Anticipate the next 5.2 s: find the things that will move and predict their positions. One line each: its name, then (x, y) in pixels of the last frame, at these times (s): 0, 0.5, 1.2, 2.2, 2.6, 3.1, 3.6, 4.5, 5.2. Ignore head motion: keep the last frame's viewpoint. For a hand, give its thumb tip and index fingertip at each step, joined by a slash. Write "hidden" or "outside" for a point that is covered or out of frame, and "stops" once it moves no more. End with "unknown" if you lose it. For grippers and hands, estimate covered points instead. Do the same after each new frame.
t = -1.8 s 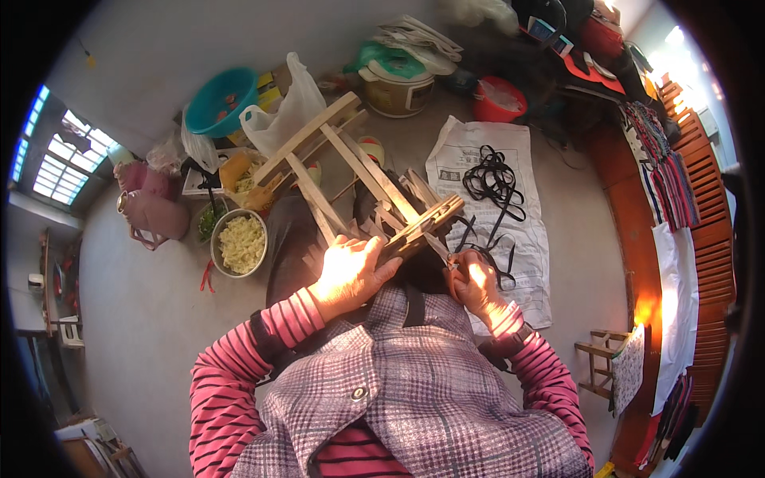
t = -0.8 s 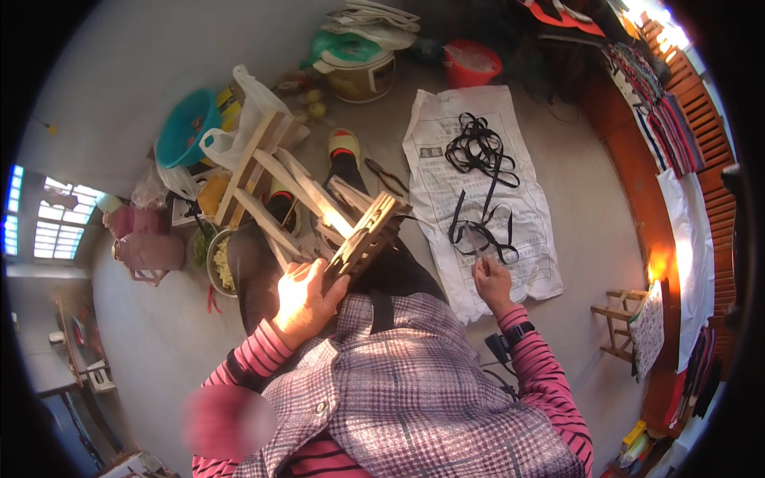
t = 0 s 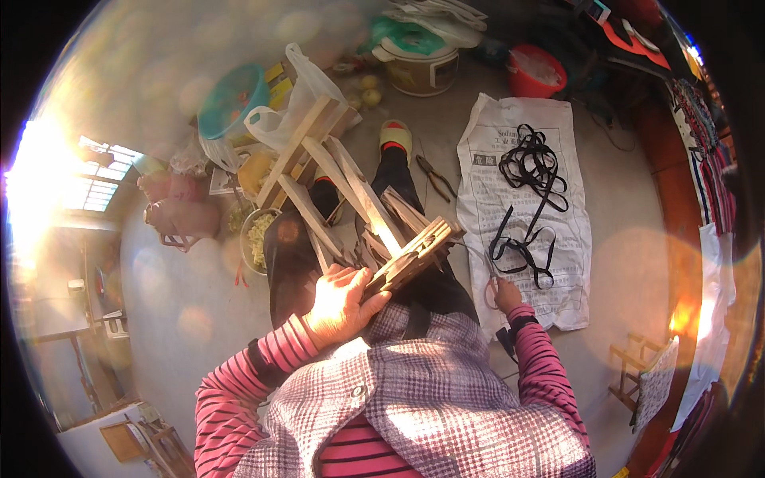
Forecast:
wooden folding stool: (353, 203) (353, 202) (331, 205) (335, 217) (334, 218) (332, 212) (332, 211) (337, 224) (338, 208)
gray-brown strap piece: hidden hidden (420, 242) (396, 262) (380, 275) (408, 234) (407, 265) (338, 253) (364, 266)
left hand: (387, 299)/(370, 279) (391, 293)/(377, 265) (396, 264)/(388, 269) (374, 262)/(377, 283) (361, 279)/(353, 301) (379, 246)/(378, 247) (382, 265)/(376, 290) (324, 283)/(322, 271) (403, 273)/(390, 266)
right hand: (497, 289)/(499, 282) (489, 224)/(490, 212) (439, 222)/(436, 228) (440, 212)/(443, 227) (443, 215)/(447, 229) (429, 233)/(435, 230) (415, 243)/(424, 243) (421, 225)/(437, 236) (424, 202)/(436, 217)

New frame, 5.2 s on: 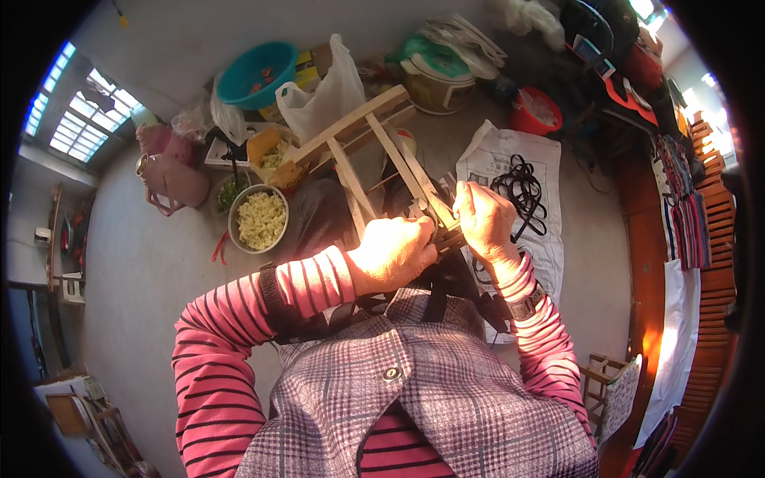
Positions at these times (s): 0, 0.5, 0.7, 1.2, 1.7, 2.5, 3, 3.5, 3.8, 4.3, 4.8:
wooden folding stool: (380, 179) (382, 178) (382, 179) (379, 182) (382, 180) (370, 183) (368, 189) (373, 182) (360, 184) (352, 190) (345, 192)
gray-brown strap piece: (407, 230) (422, 241) (428, 246) (430, 244) (432, 243) (392, 209) (388, 158) (319, 142) (278, 177) (292, 205) (284, 215)
gray-brown strap piece: hidden hidden hidden hidden hidden hidden (422, 156) (357, 144) (308, 231) (318, 220) (333, 183)
left hand: (430, 247)/(417, 241) (425, 271)/(415, 264) (411, 272)/(402, 268) (445, 253)/(430, 249) (430, 261)/(418, 267) (398, 227)/(393, 251) (402, 180)/(397, 204) (333, 155)/(348, 184) (283, 198)/(282, 205) (298, 221)/(303, 232) (294, 225)/(299, 237)
right hand: (459, 187)/(465, 203) (463, 196)/(470, 212) (461, 199)/(470, 214) (458, 193)/(466, 202) (459, 199)/(470, 209) (462, 197)/(462, 211) (428, 220)/(427, 213) (373, 240)/(369, 221) (370, 253)/(355, 234) (356, 241)/(353, 246) (358, 222)/(356, 244)

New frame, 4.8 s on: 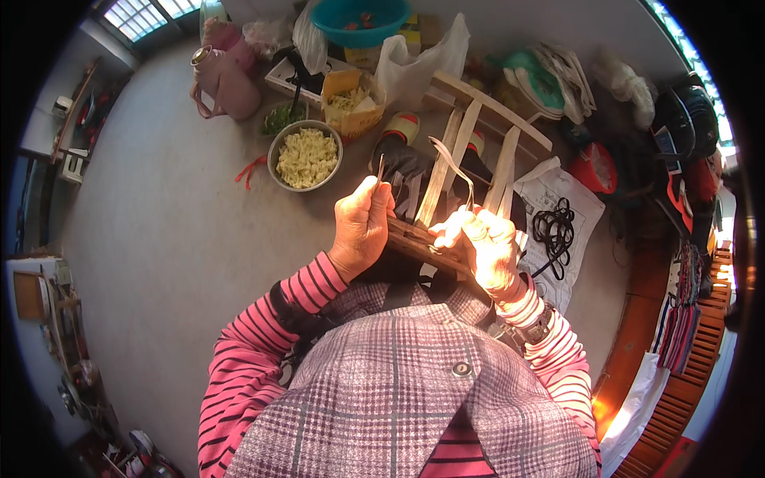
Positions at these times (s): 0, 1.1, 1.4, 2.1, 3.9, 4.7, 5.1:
wooden folding stool: (460, 179) (453, 186) (454, 184) (455, 184) (408, 194) (414, 189) (424, 191)
yellow-handled pliers: hidden hidden hidden hidden (475, 199) (478, 200) (528, 206)
gray-brown strap piece: (380, 171) (382, 164) (383, 163) (393, 169) (302, 177) (311, 178) (327, 168)
gray-brown strap piece: (454, 165) (434, 199) (434, 198) (441, 197) hidden hidden hidden
left hand: (389, 186)/(385, 201) (388, 183)/(389, 201) (389, 185)/(389, 195) (396, 191)/(393, 204) (315, 184)/(318, 212) (325, 184)/(327, 210) (336, 176)/(338, 190)
right hand: (467, 216)/(450, 234) (446, 233)/(449, 231) (444, 248)/(449, 237) (450, 236)/(452, 232) (476, 223)/(482, 214) (472, 216)/(482, 220) (515, 228)/(515, 228)

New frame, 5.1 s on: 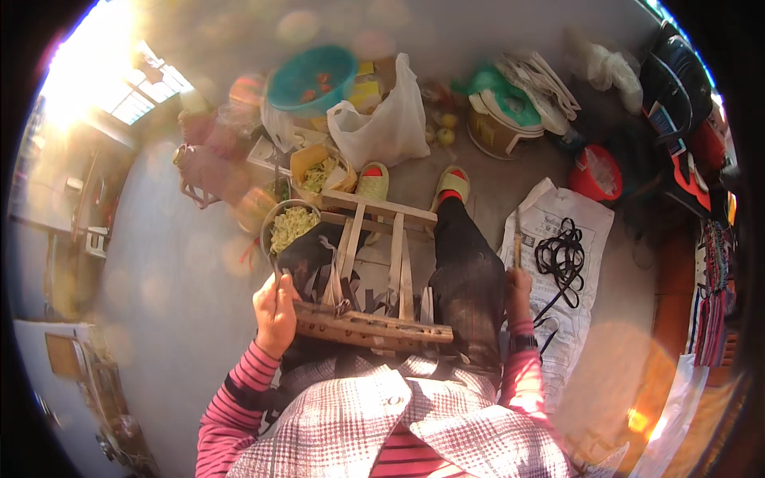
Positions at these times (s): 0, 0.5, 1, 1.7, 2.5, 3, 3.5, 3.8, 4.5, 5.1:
wooden folding stool: (373, 275) (365, 292) (357, 290) (367, 283) (381, 274) (378, 271) (379, 274) (386, 272) (396, 275) (392, 268)
yellow-handled pliers: (518, 245) (561, 259) (414, 261) (400, 252) (422, 244) (412, 243) (408, 238) (410, 243) (424, 249) (425, 259)
gray-brown strap piece: (276, 272) (295, 241) (338, 208) hidden hidden hidden hidden hidden hidden hidden
left hand: (284, 279)/(290, 290) (305, 253)/(302, 267) (340, 222)/(334, 234) (364, 190)/(362, 194) (378, 246)/(365, 255) (397, 268)/(376, 272) (391, 271)/(365, 265) (389, 267)/(370, 270) (409, 271)/(389, 266) (390, 260)/(382, 256)
right hand: (505, 273)/(506, 271) (527, 284)/(527, 284) (413, 294)/(418, 291) (392, 279)/(390, 281) (408, 269)/(408, 271) (402, 267)/(404, 266) (398, 264)/(401, 267) (397, 267)/(399, 268) (414, 278)/(411, 276) (422, 281)/(425, 283)

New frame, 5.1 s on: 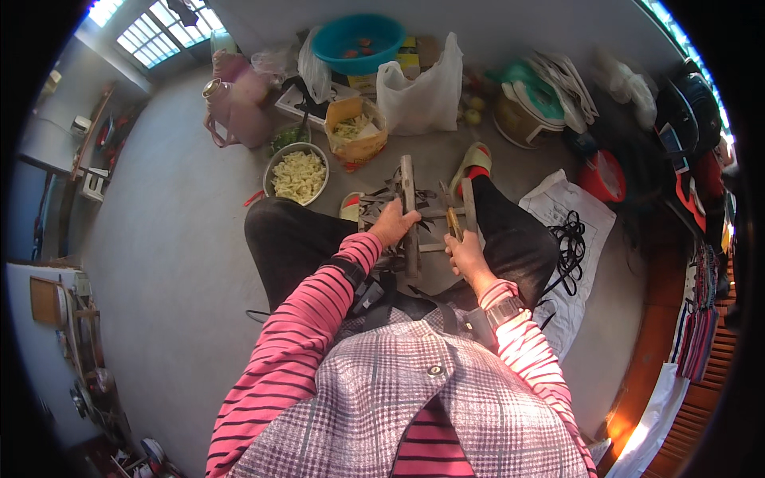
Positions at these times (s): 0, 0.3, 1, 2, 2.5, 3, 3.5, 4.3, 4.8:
yellow-handled pliers: (452, 216) (455, 213) (446, 244) (441, 246) (450, 242) (475, 258) (500, 270) (489, 263) (476, 257)
gray-brown strap piece: hidden hidden hidden hidden hidden hidden hidden (382, 196) (379, 178)
gray-brown strap piece: hidden hidden hidden hidden (427, 228) (442, 238) (447, 237) (443, 215) (431, 200)
left hand: (416, 214)/(407, 211) (415, 221)/(406, 217) (418, 232)/(407, 218) (418, 235)/(408, 219) (420, 239)/(395, 231) (424, 239)/(400, 230) (424, 238)/(400, 226) (393, 198)/(390, 201) (386, 172)/(393, 187)
right hand: (447, 237)/(448, 240) (448, 235)/(445, 237) (455, 266)/(458, 263) (453, 270)/(455, 254) (470, 262)/(475, 247) (494, 285)/(500, 268) (528, 304)/(531, 286) (499, 297)/(504, 291) (483, 291)/(487, 282)

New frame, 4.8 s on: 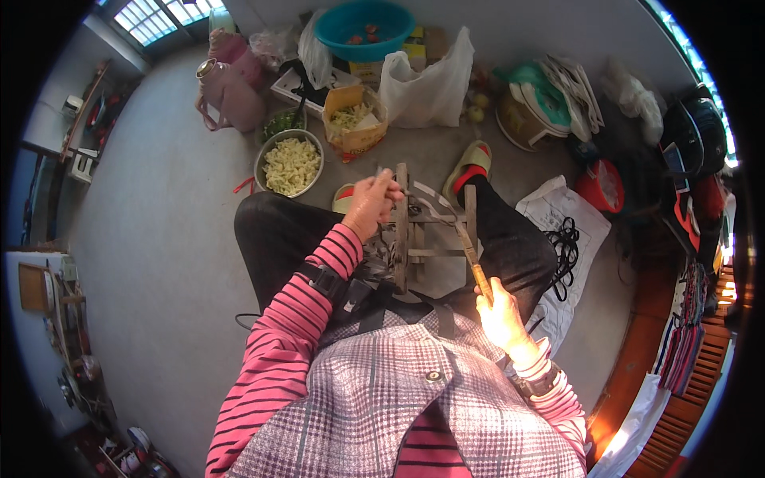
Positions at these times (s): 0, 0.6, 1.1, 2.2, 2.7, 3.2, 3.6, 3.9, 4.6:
yellow-handled pliers: (475, 263) (448, 268) (457, 265) (454, 265) (455, 266) (473, 244) (444, 243) (438, 248) (432, 258)
gray-brown strap piece: (379, 174) (385, 172) (334, 109) (310, 80) hidden hidden hidden hidden hidden
gray-brown strap piece: (433, 202) (408, 210) (360, 153) (348, 120) hidden hidden hidden hidden hidden
left hand: (387, 169)/(393, 185) (401, 181)/(406, 188) (350, 110)/(358, 121) (327, 73)/(332, 80) (337, 105)/(329, 105) (400, 207)/(383, 214) (412, 243)/(401, 233) (405, 247)/(403, 236) (391, 242)/(394, 239)
right hand: (479, 298)/(483, 289) (460, 298)/(464, 298) (462, 294)/(460, 291) (460, 296)/(456, 288) (459, 293)/(453, 285) (465, 269)/(469, 267) (449, 266)/(453, 267) (444, 267)/(448, 269) (446, 276)/(450, 270)

